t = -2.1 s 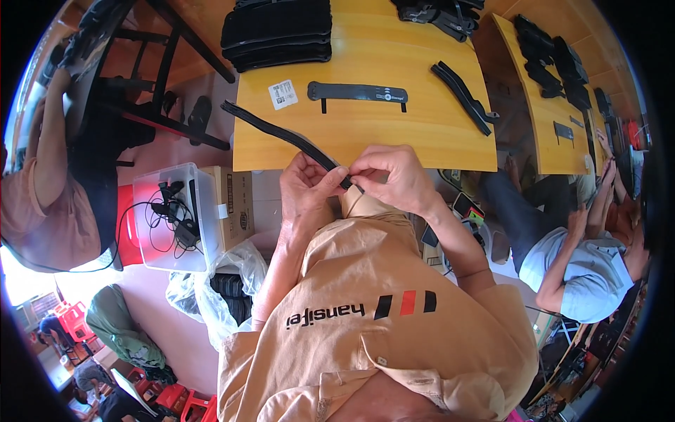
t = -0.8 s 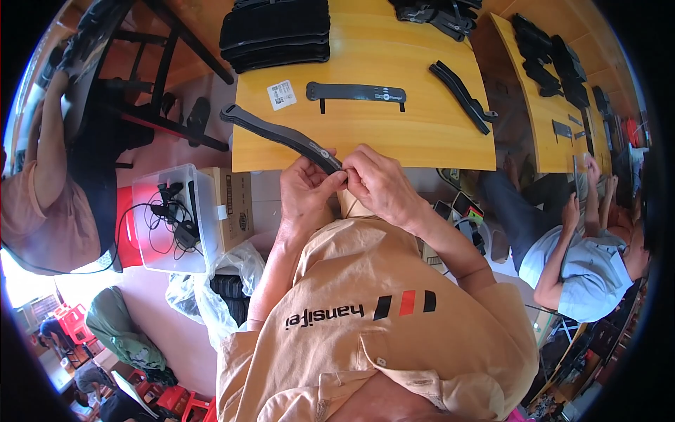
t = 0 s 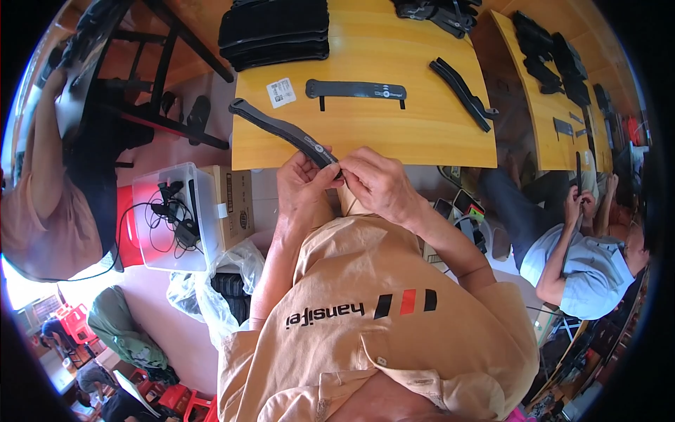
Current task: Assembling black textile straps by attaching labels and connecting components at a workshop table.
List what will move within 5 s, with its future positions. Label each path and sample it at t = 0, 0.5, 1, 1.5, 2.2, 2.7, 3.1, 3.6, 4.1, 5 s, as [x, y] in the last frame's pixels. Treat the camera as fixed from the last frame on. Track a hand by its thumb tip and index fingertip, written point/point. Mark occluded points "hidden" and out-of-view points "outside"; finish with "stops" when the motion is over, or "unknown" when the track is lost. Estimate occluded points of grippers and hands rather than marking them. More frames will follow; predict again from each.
black logo strap bundle: [289, 133] [291, 137] [301, 136] [310, 142] [317, 137] [314, 132] [339, 152] [336, 153] [343, 171] [345, 185]
left hand: [335, 166]/[331, 149] [336, 170]/[339, 167] [336, 182]/[336, 197] [337, 177]/[340, 197] [336, 181]/[338, 200] [334, 177]/[336, 199] [338, 191]/[332, 216] [341, 199]/[333, 222] [341, 210]/[326, 231] [344, 200]/[334, 236]
right hand: [352, 173]/[347, 165] [349, 173]/[345, 169] [345, 186]/[346, 179] [352, 185]/[345, 178] [351, 187]/[351, 182] [354, 175]/[352, 168] [360, 193]/[359, 183] [350, 211]/[356, 199] [365, 203]/[373, 203] [351, 216]/[366, 210]

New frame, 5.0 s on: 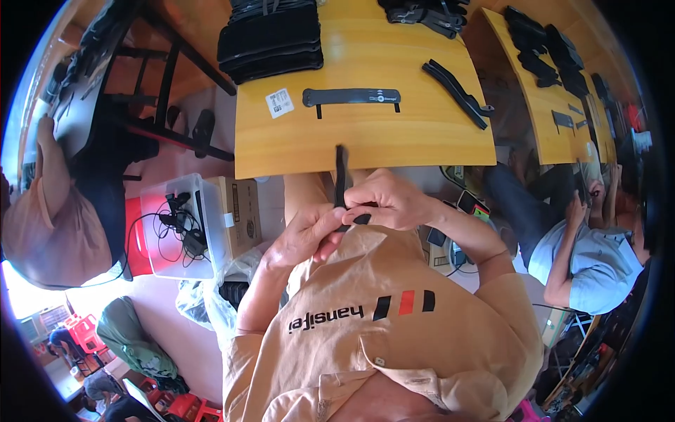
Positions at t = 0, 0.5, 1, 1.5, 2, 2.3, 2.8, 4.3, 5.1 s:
black logo strap bundle: [341, 187] [348, 183] [332, 179] [260, 222] [253, 148] [265, 143] [269, 137] [259, 139] [259, 139]
single black logo strap: hidden [345, 195] [342, 189] [491, 84] [438, 130] [421, 129] [423, 141] [352, 122] [351, 110]
left hand: [340, 202]/[333, 237] [334, 208]/[348, 218] [326, 213]/[333, 217] [250, 260]/[254, 266] [254, 157]/[269, 157] [282, 149]/[269, 145] [286, 150]/[263, 145] [309, 123]/[308, 122] [306, 112]/[302, 112]
right hand: [347, 217]/[362, 211] [345, 179]/[360, 195] [350, 172]/[366, 188] [525, 79]/[513, 81] [464, 125]/[459, 128] [469, 124]/[462, 118] [457, 128]/[450, 122] [405, 120]/[403, 116] [402, 114]/[400, 106]

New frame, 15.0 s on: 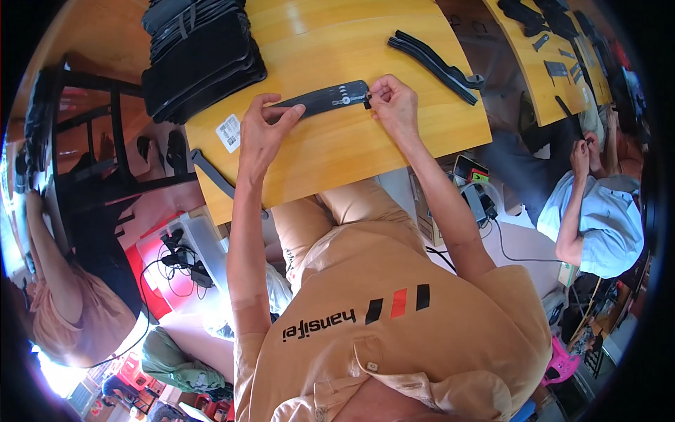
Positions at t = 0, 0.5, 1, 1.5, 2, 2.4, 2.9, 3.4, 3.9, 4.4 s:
left hand: [298, 110]/[284, 105] [302, 99]/[291, 116] [301, 118]/[290, 112] [303, 117]/[302, 111] [302, 114]/[312, 110] [291, 121]/[294, 119] [266, 124]/[268, 128] [264, 125]/[262, 127] [262, 124]/[259, 127] [262, 126]/[255, 130]

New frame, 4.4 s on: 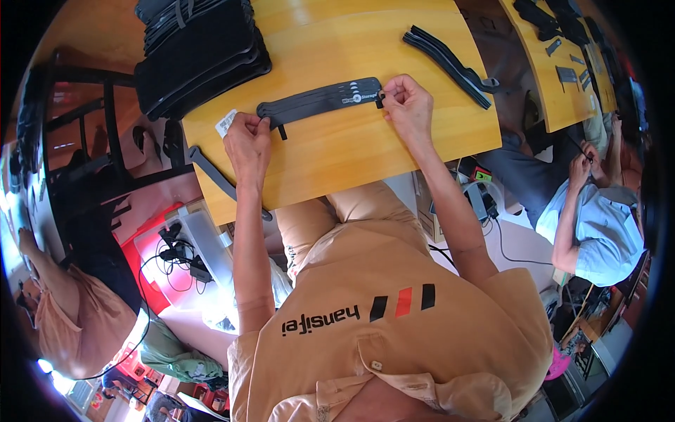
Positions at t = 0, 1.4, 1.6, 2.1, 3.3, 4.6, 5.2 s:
black logo strap bundle: [225, 186] [225, 186] [225, 186] [225, 186] [232, 185] [255, 210] [249, 210]
left hand: [265, 120]/[258, 125] [348, 135]/[318, 91] [346, 133]/[320, 91] [345, 132]/[327, 92] [255, 217]/[265, 211] [295, 209]/[297, 202] [300, 206]/[298, 204]
right hand: [384, 95]/[385, 92] [359, 132]/[370, 93] [371, 118]/[380, 85] unknown

